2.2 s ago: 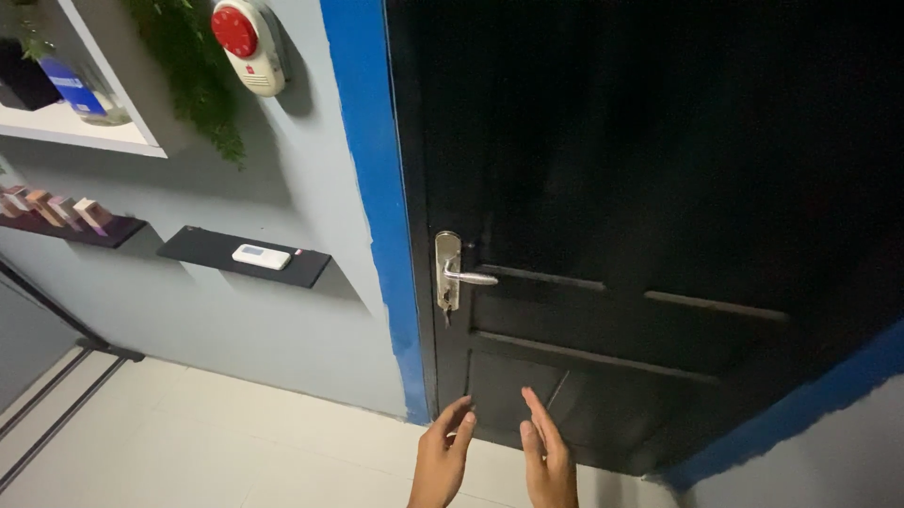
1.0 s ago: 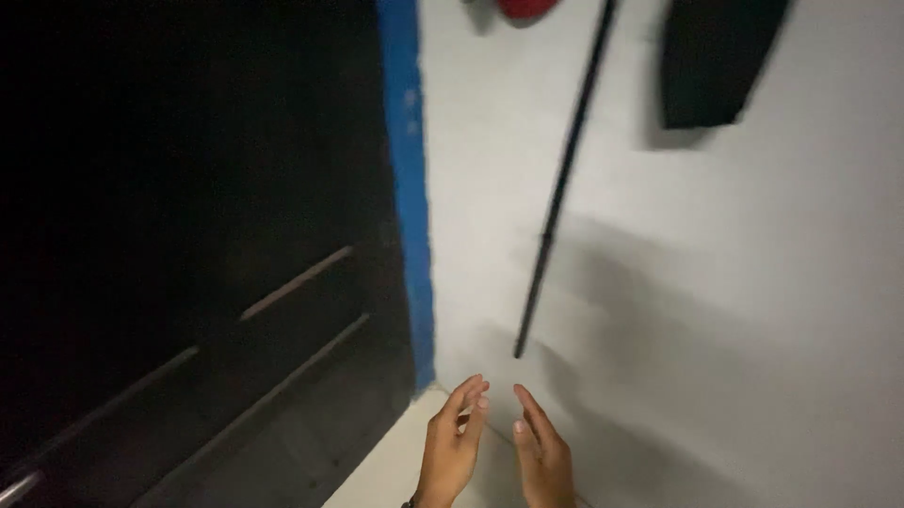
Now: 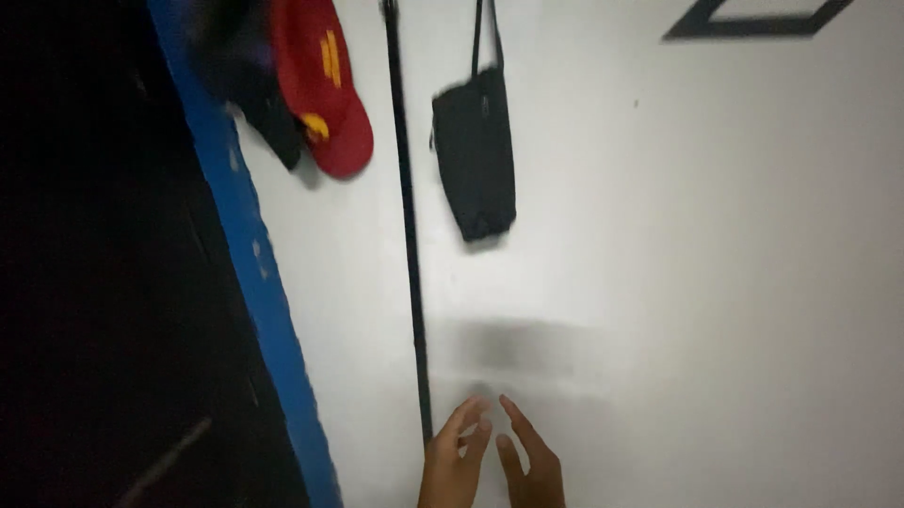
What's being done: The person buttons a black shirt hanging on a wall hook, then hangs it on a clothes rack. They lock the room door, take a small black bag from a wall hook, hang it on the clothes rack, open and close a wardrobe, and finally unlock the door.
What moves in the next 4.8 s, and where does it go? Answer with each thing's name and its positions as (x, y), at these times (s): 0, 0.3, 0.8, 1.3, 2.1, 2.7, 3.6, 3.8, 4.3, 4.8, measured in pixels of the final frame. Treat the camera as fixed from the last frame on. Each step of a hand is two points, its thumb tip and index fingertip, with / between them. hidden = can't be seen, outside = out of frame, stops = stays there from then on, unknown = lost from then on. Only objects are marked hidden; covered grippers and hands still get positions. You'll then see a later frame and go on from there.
small black bag with strap: (475, 155) (475, 155) (475, 155) (471, 144) (472, 117) (459, 180) (417, 384) (410, 404) (316, 445) outside
left hand: (487, 412)/(484, 397) (487, 326)/(481, 304) (487, 182)/(484, 159) (468, 124)/(437, 86) (462, 108)/(450, 55) (450, 174)/(436, 125) (402, 395)/(390, 350) (397, 416)/(381, 373) (305, 461)/(275, 422) outside
right hand: (503, 433)/(503, 398) (499, 333)/(503, 303) (497, 188)/(503, 150) (484, 130)/(498, 96) (490, 120)/(489, 72) (476, 187)/(475, 146) (437, 398)/(436, 363) (430, 416)/(428, 380) (339, 456)/(331, 419) outside

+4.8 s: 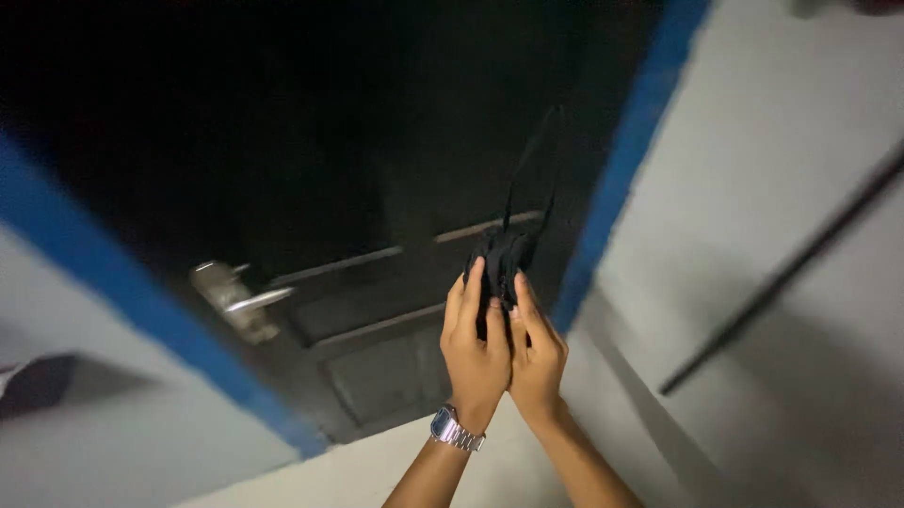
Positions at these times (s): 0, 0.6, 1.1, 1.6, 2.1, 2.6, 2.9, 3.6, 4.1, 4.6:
small black bag with strap: (499, 289) (137, 417) outside outside outside outside outside hidden hidden hidden
left hand: (487, 301)/(477, 257) (130, 452)/(56, 421) outside unknown
right hand: (518, 308)/(519, 275) (183, 419)/(150, 393) outside outside outside outside outside unknown

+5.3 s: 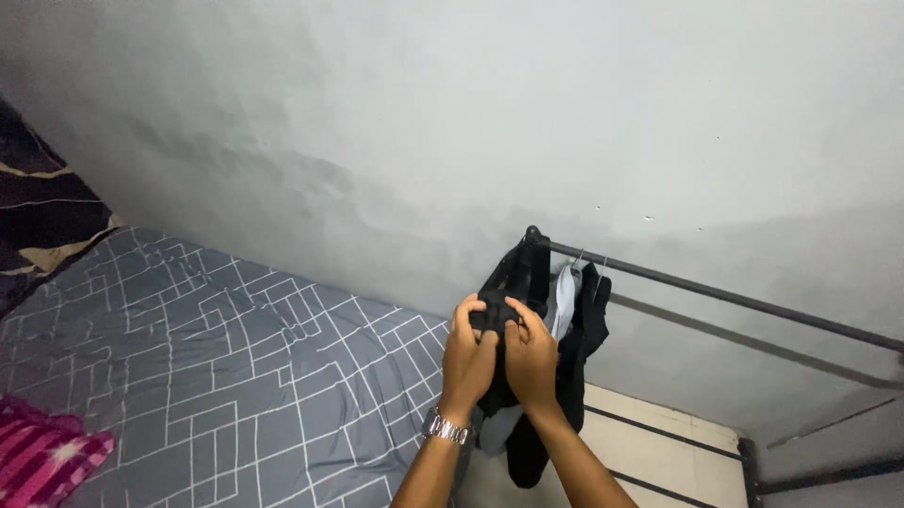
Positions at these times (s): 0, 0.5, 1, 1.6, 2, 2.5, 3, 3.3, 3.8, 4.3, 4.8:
small black bag with strap: (494, 336) (500, 330) (506, 315) (521, 303) (511, 315) stops
left hand: (493, 337)/(487, 311) (500, 275)/(492, 285) (492, 265)/(498, 276) (509, 239)/(514, 226) (489, 267)/(497, 252) (511, 256)/(516, 249) (517, 267)/(516, 248) (516, 271)/(519, 268) (523, 298)/(528, 293) (529, 366)/(536, 356) (519, 360)/(525, 346)
right hand: (513, 328)/(507, 302) (508, 305)/(502, 289) (515, 295)/(505, 286) (529, 278)/(522, 264) (514, 292)/(507, 281) (516, 297)/(527, 267) (512, 291)/(514, 266) (513, 292)/(514, 273) (533, 308)/(533, 288) (540, 370)/(538, 346) (533, 363)/(523, 337)

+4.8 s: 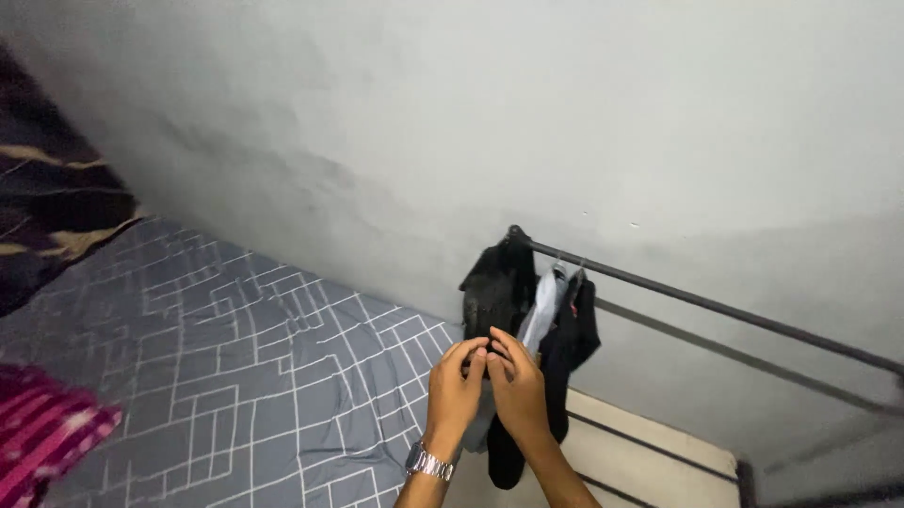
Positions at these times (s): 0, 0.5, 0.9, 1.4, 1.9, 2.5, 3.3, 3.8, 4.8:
left hand: (480, 350)/(489, 339) (314, 438)/(322, 413) outside outside outside unknown
right hand: (494, 355)/(490, 331) (338, 428)/(326, 399) outside outside outside outside unknown

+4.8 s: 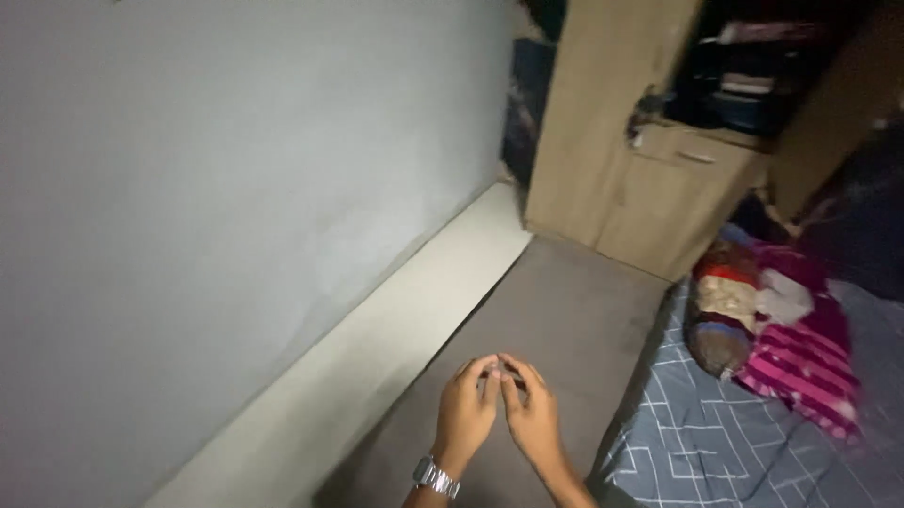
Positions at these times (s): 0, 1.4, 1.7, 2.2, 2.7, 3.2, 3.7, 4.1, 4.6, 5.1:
wooden wardrobe door with stickers: (605, 99) (605, 99) (605, 99) (605, 99) (614, 35) (609, 36) (619, 42) (608, 46) (581, 41) (551, 30)
left hand: (495, 372)/(497, 360) (618, 172)/(624, 171) (630, 134)/(637, 134) (653, 95)/(653, 90) (661, 61)/(657, 51) (664, 56)/(656, 54) (658, 59)/(646, 60) (631, 72)/(619, 74) (583, 72)/(576, 69) (532, 82)/(532, 73)
right hand: (504, 375)/(499, 356) (624, 175)/(626, 169) (635, 138)/(638, 136) (658, 99)/(661, 95) (663, 67)/(664, 59) (664, 68)/(673, 61) (659, 72)/(664, 69) (636, 81)/(638, 79) (583, 89)/(586, 91) (536, 91)/(538, 90)

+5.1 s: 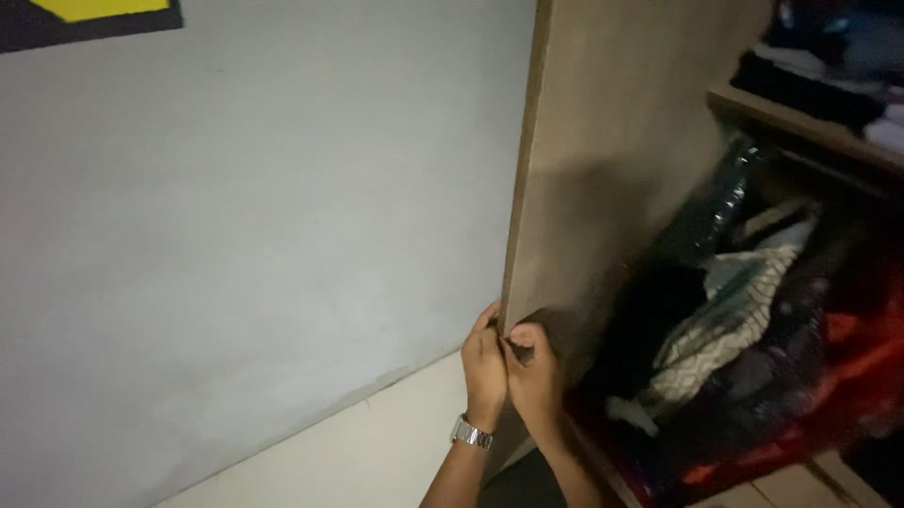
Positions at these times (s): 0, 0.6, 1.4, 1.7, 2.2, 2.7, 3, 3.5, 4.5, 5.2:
wooden wardrobe door with stickers: (607, 198) (569, 152) (563, 153) (564, 155) (564, 168) (649, 231) (724, 272) (805, 262) (833, 234) (842, 262)
left hand: (488, 332)/(505, 301) (447, 287)/(465, 277) (441, 278)/(455, 277) (442, 284)/(457, 278) (448, 293)/(459, 286) (560, 374)/(566, 390) (715, 437)/(706, 417) (831, 430)/(833, 422) (856, 429)/outside (611, 389)/(619, 379)
right hand: (503, 341)/(509, 339) (458, 289)/(465, 287) (454, 279)/(457, 272) (454, 285)/(458, 276) (460, 302)/(465, 288) (555, 384)/(578, 385) (678, 441)/(693, 422) (822, 443)/(874, 416) (830, 422)/(897, 383) (620, 401)/(613, 377)

